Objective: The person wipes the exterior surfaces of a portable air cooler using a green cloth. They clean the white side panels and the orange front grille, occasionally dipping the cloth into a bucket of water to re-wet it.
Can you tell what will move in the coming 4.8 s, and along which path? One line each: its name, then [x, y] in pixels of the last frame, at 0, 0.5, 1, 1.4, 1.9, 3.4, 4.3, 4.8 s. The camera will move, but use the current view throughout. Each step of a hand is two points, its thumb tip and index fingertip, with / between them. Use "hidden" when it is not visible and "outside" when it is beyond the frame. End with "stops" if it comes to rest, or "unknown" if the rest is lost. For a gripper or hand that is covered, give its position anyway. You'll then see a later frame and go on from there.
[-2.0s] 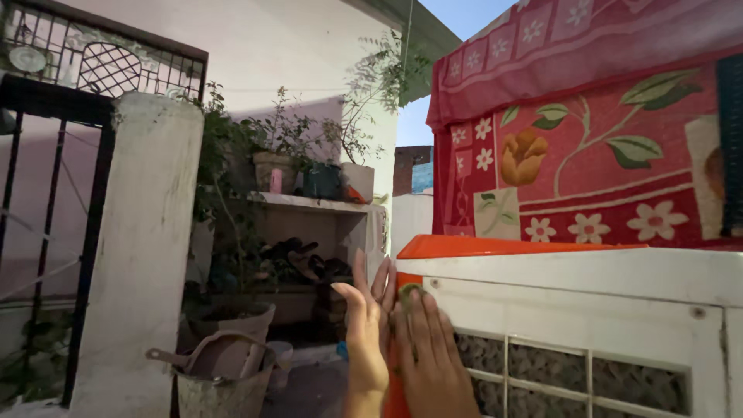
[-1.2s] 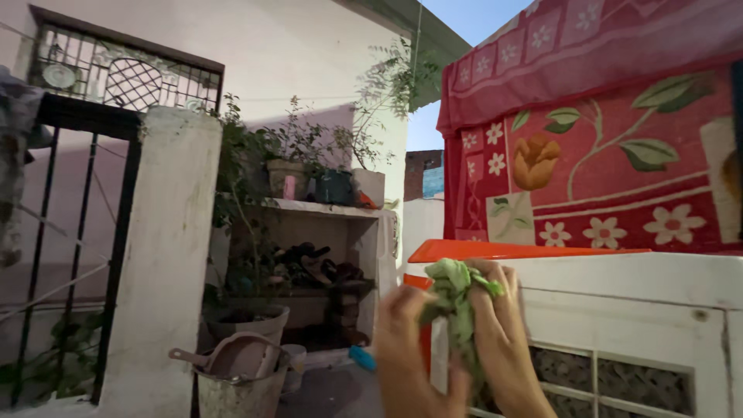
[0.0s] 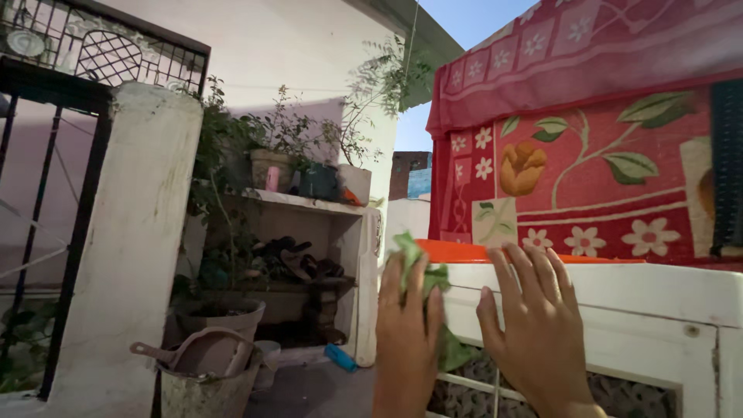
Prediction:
green cloth: [427, 284] [439, 265] [399, 317] [400, 322] [400, 349] [400, 405] [398, 399] [400, 412]
left hand: [433, 293]/[421, 258] [445, 290]/[446, 249] [417, 352]/[408, 319] [414, 364]/[409, 334] [415, 387]/[410, 349] outside/[406, 397] outside/[404, 391] outside/[406, 400]
right hand: [487, 290]/[499, 250] [506, 299]/[504, 253] [516, 307]/[510, 257] [507, 404]/[495, 369] [474, 407]/[456, 375] [469, 410]/[455, 372] stops

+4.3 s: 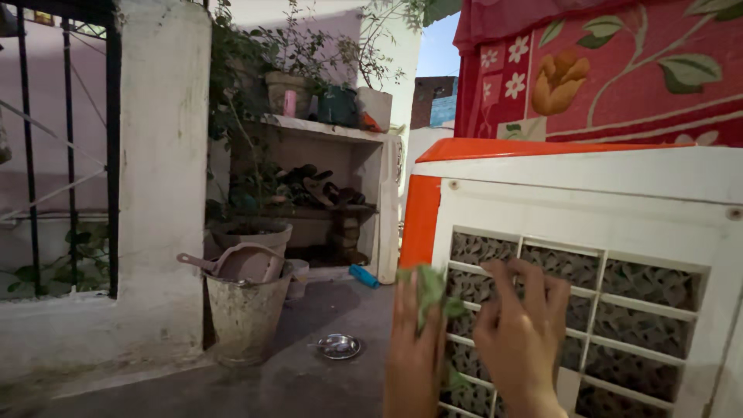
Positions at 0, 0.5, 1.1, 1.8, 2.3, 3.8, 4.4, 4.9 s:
green cloth: [431, 296] [433, 306] [432, 318] [433, 323] [426, 343] [428, 391] [420, 410] [414, 417]
left hand: [438, 325]/[438, 289] [445, 335]/[439, 296] [440, 345]/[438, 310] [443, 355]/[439, 324] [421, 384]/[432, 338] outside/[437, 379] outside/[424, 391] outside/[401, 392]
right hand: [502, 305]/[488, 270] [503, 307]/[489, 271] [519, 343]/[506, 308] [483, 390]/[486, 371] [487, 389]/[485, 378] outside/[460, 412] outside/[438, 396] outside/[422, 406]

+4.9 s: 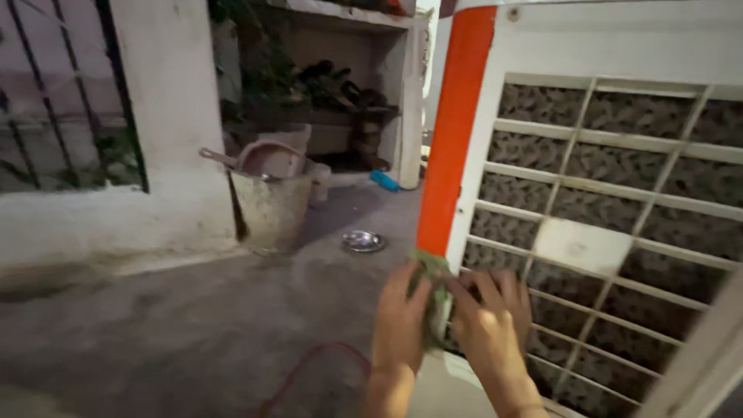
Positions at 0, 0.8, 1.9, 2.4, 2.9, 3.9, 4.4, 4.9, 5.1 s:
green cloth: [435, 288] [432, 348] [619, 262] [589, 237] [605, 250] [569, 266] [577, 269] [626, 273] [561, 247]
left hand: [426, 292]/[422, 266] [434, 377]/[430, 338] [489, 199]/[471, 178] [478, 201]/[452, 180] [487, 197]/[456, 183] [486, 197]/[460, 186] [490, 198]/[463, 189] stops
right hand: [465, 304]/[445, 277] [444, 364]/[447, 347] [602, 281]/[649, 243] [584, 262]/[595, 228] [592, 270]/[607, 242] [559, 283]/[553, 255] [574, 287]/[560, 264] [632, 308]/[629, 264] [561, 267]/[557, 229]

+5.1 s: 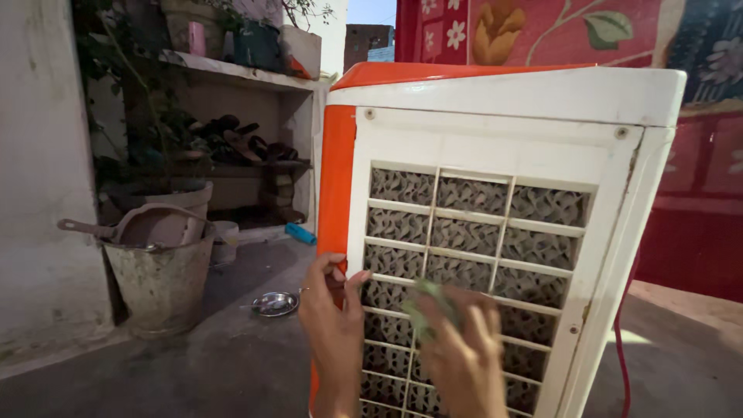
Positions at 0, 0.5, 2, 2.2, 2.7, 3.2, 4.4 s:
green cloth: [425, 308] [487, 321] [541, 284] [487, 247] [376, 195] [420, 215] [471, 221]
left hand: [360, 269]/[340, 259] [364, 269]/[340, 261] [359, 261]/[334, 253] [349, 249]/[335, 235] [351, 223]/[333, 206] [348, 226]/[333, 212] [345, 224]/[329, 218]
right hand: [428, 325]/[418, 293] [489, 338]/[493, 308] [539, 268]/[558, 264] [473, 243]/[506, 216] [386, 228]/[368, 188] [424, 250]/[413, 206] [485, 241]/[482, 202]

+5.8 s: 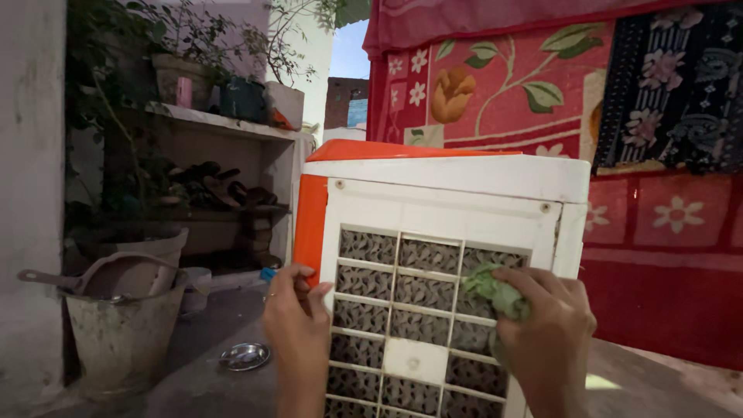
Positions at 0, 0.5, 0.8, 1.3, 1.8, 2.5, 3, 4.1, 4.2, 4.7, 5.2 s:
green cloth: [497, 296] [505, 347] [456, 326] [467, 323] [434, 315] [399, 311] [388, 323] [363, 327] [367, 327] [341, 352] [375, 379]
left hand: [325, 281]/[307, 276] [320, 277]/[305, 279] [322, 278]/[309, 278] [322, 281]/[310, 280] [325, 281]/[310, 281] [323, 279]/[309, 281] [323, 281]/[307, 280] [327, 286]/[314, 283] [330, 287]/[314, 285] [327, 292]/[314, 289] [329, 293]/[315, 292]
right hand: [511, 313]/[502, 275] [503, 362]/[520, 325] [466, 344]/[466, 310] [476, 348]/[477, 307] [448, 345]/[441, 304] [416, 337]/[403, 300] [388, 316]/[395, 285] [374, 330]/[372, 299] [372, 324]/[375, 297] [348, 366]/[342, 326] [380, 365]/[384, 333]

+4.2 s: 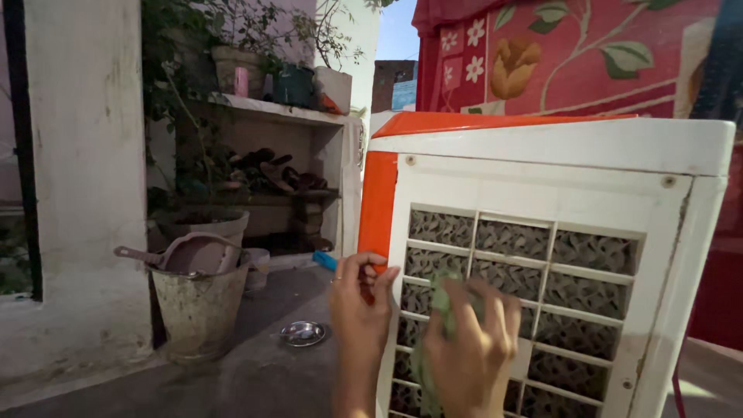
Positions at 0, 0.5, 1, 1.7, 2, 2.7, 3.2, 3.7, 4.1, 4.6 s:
green cloth: [440, 309] [412, 333] [448, 363] [472, 362] [455, 379] [410, 362] [442, 388] [398, 385] [428, 398] outside
left hand: [397, 266]/[380, 264] [395, 271]/[381, 268] [397, 272]/[382, 271] [396, 271]/[380, 270] [398, 281]/[384, 283] [396, 289]/[377, 291] [385, 312]/[375, 321] [383, 324]/[369, 328] [384, 325]/[370, 330] [381, 349]/[369, 347]
right hand: [444, 305]/[448, 277] [418, 348]/[412, 306] [452, 349]/[456, 316] [480, 352]/[490, 327] [464, 386]/[464, 352] [429, 387]/[412, 338] [441, 395]/[452, 365] [396, 400]/[404, 371] [434, 417]/[439, 377] outside/[400, 400]

